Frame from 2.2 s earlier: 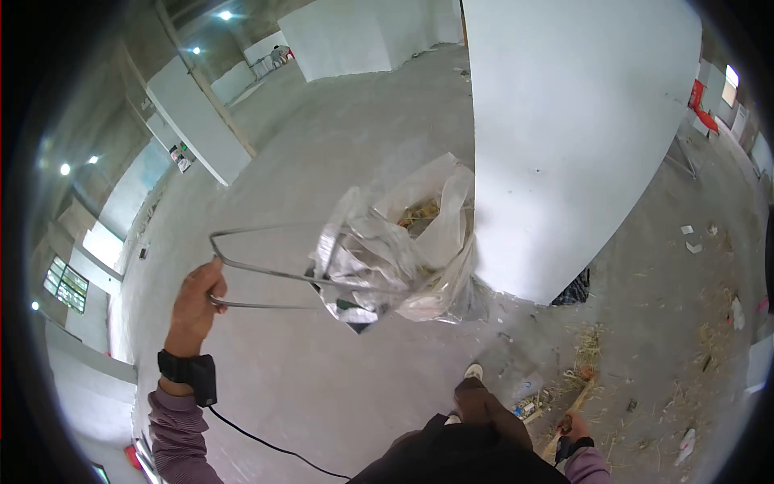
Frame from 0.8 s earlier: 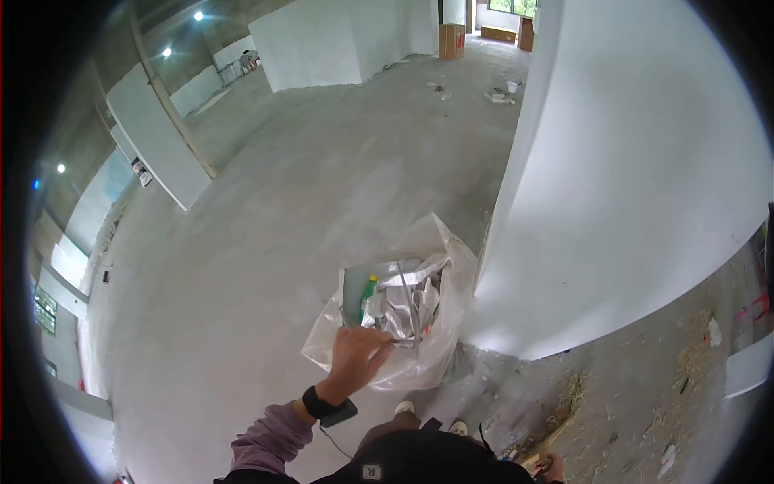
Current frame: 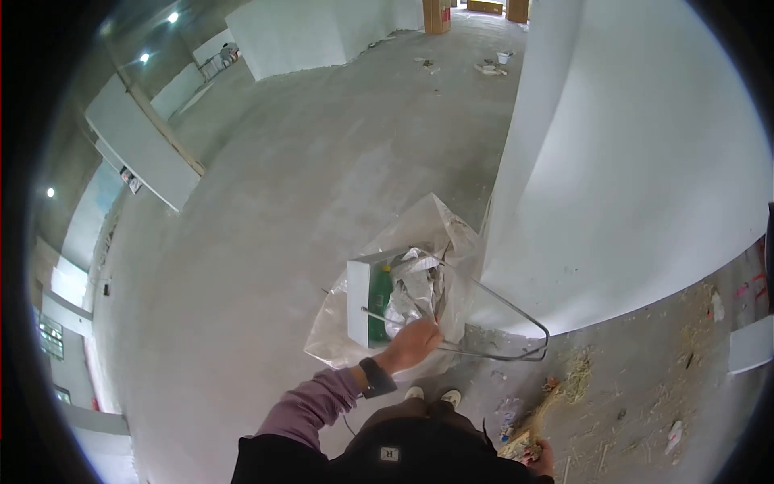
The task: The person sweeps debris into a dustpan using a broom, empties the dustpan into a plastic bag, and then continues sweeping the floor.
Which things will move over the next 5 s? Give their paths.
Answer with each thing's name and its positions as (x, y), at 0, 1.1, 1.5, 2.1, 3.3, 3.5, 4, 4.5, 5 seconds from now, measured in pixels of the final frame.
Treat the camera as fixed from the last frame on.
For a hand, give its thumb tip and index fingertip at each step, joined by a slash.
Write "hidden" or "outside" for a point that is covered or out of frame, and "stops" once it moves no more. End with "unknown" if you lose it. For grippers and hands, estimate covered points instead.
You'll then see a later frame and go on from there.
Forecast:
grey metal dustpan with wire handle: (381, 298) (353, 280) (367, 286) (342, 292) (419, 315) (425, 313) (464, 342) (457, 377) (370, 387)
straw broom: (532, 426) (521, 424) (520, 424) (518, 424) (536, 426) (536, 422) (546, 426) (539, 449) outside
crumpled silver foil sheet: (417, 288) (407, 290) (409, 310) (410, 294) stops
green plastic bottle: (381, 294) (365, 273) hidden hidden hidden hidden hidden hidden hidden
left hand: (440, 340)/(434, 336) (421, 308)/(409, 307) (417, 276)/(408, 281) (391, 251)/(382, 260) (453, 294)/(436, 300) (428, 259)/(409, 269) (449, 297)/(432, 314) (438, 354)/(434, 366) (292, 313)/(280, 322)
right hand: (538, 441)/(532, 446) (507, 475)/(502, 477) (507, 475)/(502, 477) (509, 472)/(505, 474) (498, 471)/(492, 473) (498, 470)/(494, 472) (514, 461)/(509, 465) (504, 479)/(500, 479) outside

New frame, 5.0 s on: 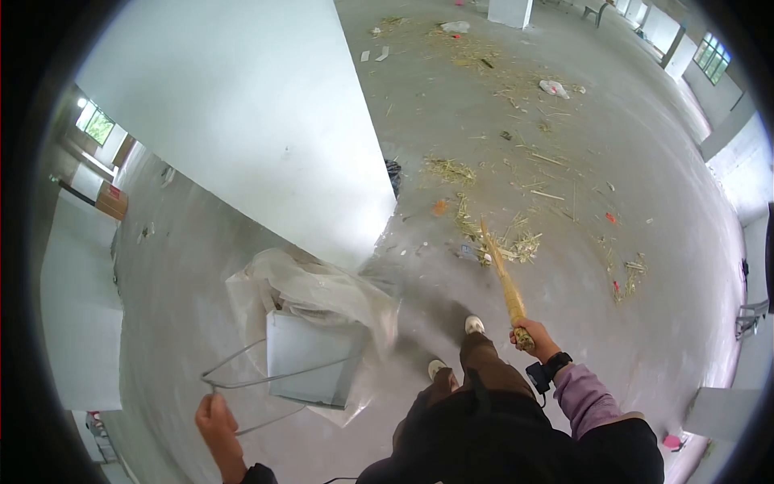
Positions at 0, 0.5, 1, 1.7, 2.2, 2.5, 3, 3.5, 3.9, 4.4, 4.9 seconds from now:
grey metal dustpan with wire handle: (311, 359) (449, 355) (552, 333) (529, 308) (530, 291) (554, 267) (583, 245) (597, 258) (609, 261) (612, 248) (603, 247)
straw broom: (504, 281) (544, 310) (615, 345) (641, 385) (654, 338) (656, 299) (652, 240) (679, 316) (680, 344) (664, 282) (680, 259)
pile of straw debris: (629, 276) (629, 276) (629, 276) (629, 276) (629, 276) (629, 276) (629, 276) (629, 276) (629, 276) (678, 249) (637, 255)
small red scrap: (616, 287) (616, 287) (616, 287) (616, 287) (616, 287) (616, 287) (584, 210) (566, 206) stops
left hand: (217, 398)/(224, 413) (210, 468)/(240, 478) (480, 274)/(479, 286) (485, 292)/(479, 305) (496, 278)/(494, 286) (522, 262)/(521, 269) (560, 236)/(556, 242) (582, 230)/(578, 235) (591, 230)/(589, 236) stops
right hand: (517, 324)/(515, 327) (553, 339)/(549, 343) (607, 381)/(601, 382) (617, 397)/(626, 393) (633, 345)/(640, 342) (635, 295)/(635, 297) (645, 264)/(643, 265) (671, 327)/(667, 329) (672, 342)/(670, 343) (646, 280)/(642, 284) (678, 287)/(675, 290)

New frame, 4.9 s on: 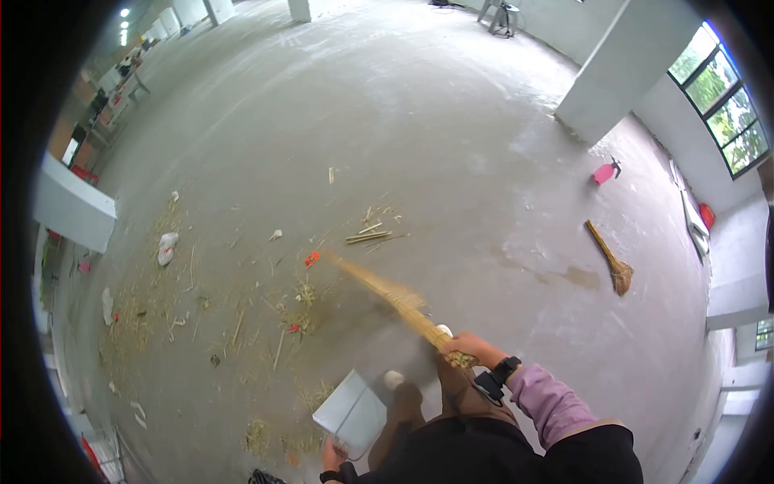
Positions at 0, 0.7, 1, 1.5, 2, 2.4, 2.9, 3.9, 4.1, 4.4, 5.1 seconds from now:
grey metal dustpan with wire handle: (351, 414) (387, 317) (404, 290) (376, 337) (364, 400) (370, 388) (366, 295) (371, 285) (357, 311) (351, 348) (343, 354)
straw broom: (397, 299) (556, 207) (536, 206) (441, 229) (344, 289) (403, 222) (512, 165) (451, 162) (405, 192) (331, 246) (368, 160)
pile of straw debris: (373, 230) (373, 230) (373, 230) (371, 229) (291, 302) stops
left hand: (327, 438)/(334, 447) (351, 380)/(357, 394) (372, 355)/(375, 369) (368, 395)/(372, 405) (364, 431)/(371, 438) (355, 422)/(361, 429) (350, 354)/(356, 365) (362, 340)/(366, 348) (363, 363)/(371, 371) (362, 396)/(371, 402) (350, 390)/(359, 396)
right hand: (444, 348)/(447, 354) (549, 227)/(548, 230) (524, 227)/(525, 230) (438, 293)/(443, 297) (384, 317)/(389, 321) (448, 267)/(453, 272) (506, 184)/(507, 182) (451, 211)/(453, 214) (421, 257)/(425, 257) (370, 291)/(369, 294) (377, 173)/(379, 178)

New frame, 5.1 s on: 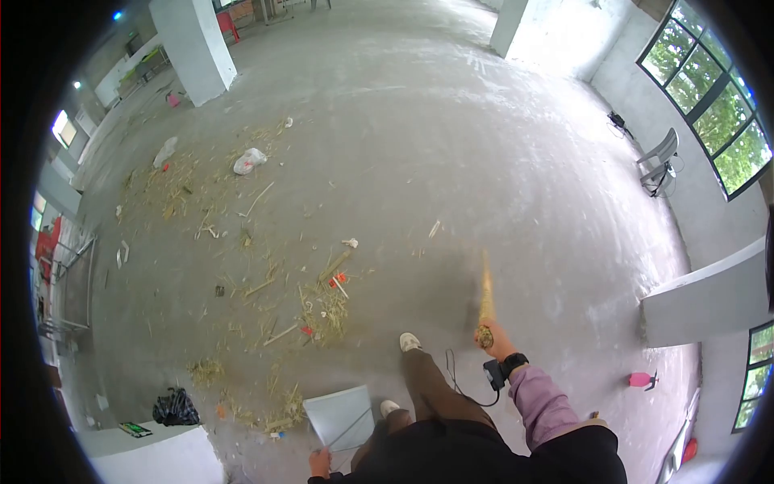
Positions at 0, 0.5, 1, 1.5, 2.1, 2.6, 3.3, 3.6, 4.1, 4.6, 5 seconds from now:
grey metal dustpan with wire handle: (340, 417) (351, 354) (348, 367) (325, 412) (327, 357) (335, 315) (328, 348) (327, 341) (327, 299) (336, 310) (336, 364)
straw broom: (486, 300) (495, 251) (381, 281) (361, 286) (441, 181) (395, 195) (336, 222) (387, 166) (378, 140) (309, 207) (290, 283)
pile of straw debris: (324, 310) (324, 310) (324, 310) (324, 310) (324, 310) (324, 310) (324, 310) (324, 310) (324, 310) (324, 310) (286, 310)
small crumpled white paper: (351, 243) (351, 243) (351, 243) (351, 243) (351, 243) (351, 243) (306, 265) (307, 262) (307, 262) hidden hidden
left hand: (325, 448)/(329, 455) (331, 419)/(335, 426) (334, 424)/(338, 429) (330, 436)/(335, 440) (323, 416)/(331, 422) (328, 378)/(335, 383) (335, 386)/(340, 389) (330, 376)/(336, 382) (335, 355)/(343, 360) (358, 362)/(367, 367) (357, 378)/(368, 381)
right hand: (484, 320)/(483, 323) (484, 271)/(485, 274) (385, 342)/(387, 341) (408, 308)/(409, 315) (442, 194)/(444, 199) (386, 244)/(390, 249) (377, 232)/(376, 236) (398, 186)/(399, 190) (381, 158)/(385, 160) (346, 241)/(350, 242) (337, 267)/(343, 269)

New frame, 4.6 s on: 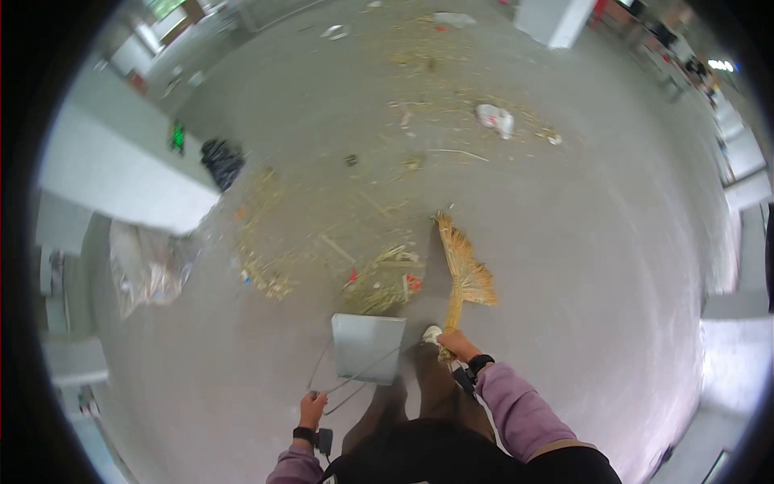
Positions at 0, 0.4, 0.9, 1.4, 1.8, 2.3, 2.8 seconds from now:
grey metal dustpan with wire handle: (366, 347) (315, 370) (301, 364) stops
straw broom: (463, 272) (362, 312) (404, 305) (361, 321) (366, 306) (349, 291) (386, 297)
pile of straw debris: (385, 278) (339, 304) (329, 306) (326, 302) (329, 302) (333, 313) (326, 320)
orange-red wrapper: (412, 283) (412, 283) (412, 283) (412, 283) (412, 283) (352, 312) (355, 309)
small red scrap: (353, 277) (353, 277) (353, 277) (353, 277) (353, 277) (296, 306) (314, 336)
left hand: (324, 394)/(325, 400) (310, 396)/(314, 402) (294, 390)/(293, 397) (298, 382)/(295, 383) stops
right hand: (438, 338)/(439, 341) (398, 363)/(400, 366) (423, 347)/(425, 350) (391, 382)/(395, 386) (422, 366)/(428, 364) (421, 347)/(425, 337) (461, 378)/(464, 353)

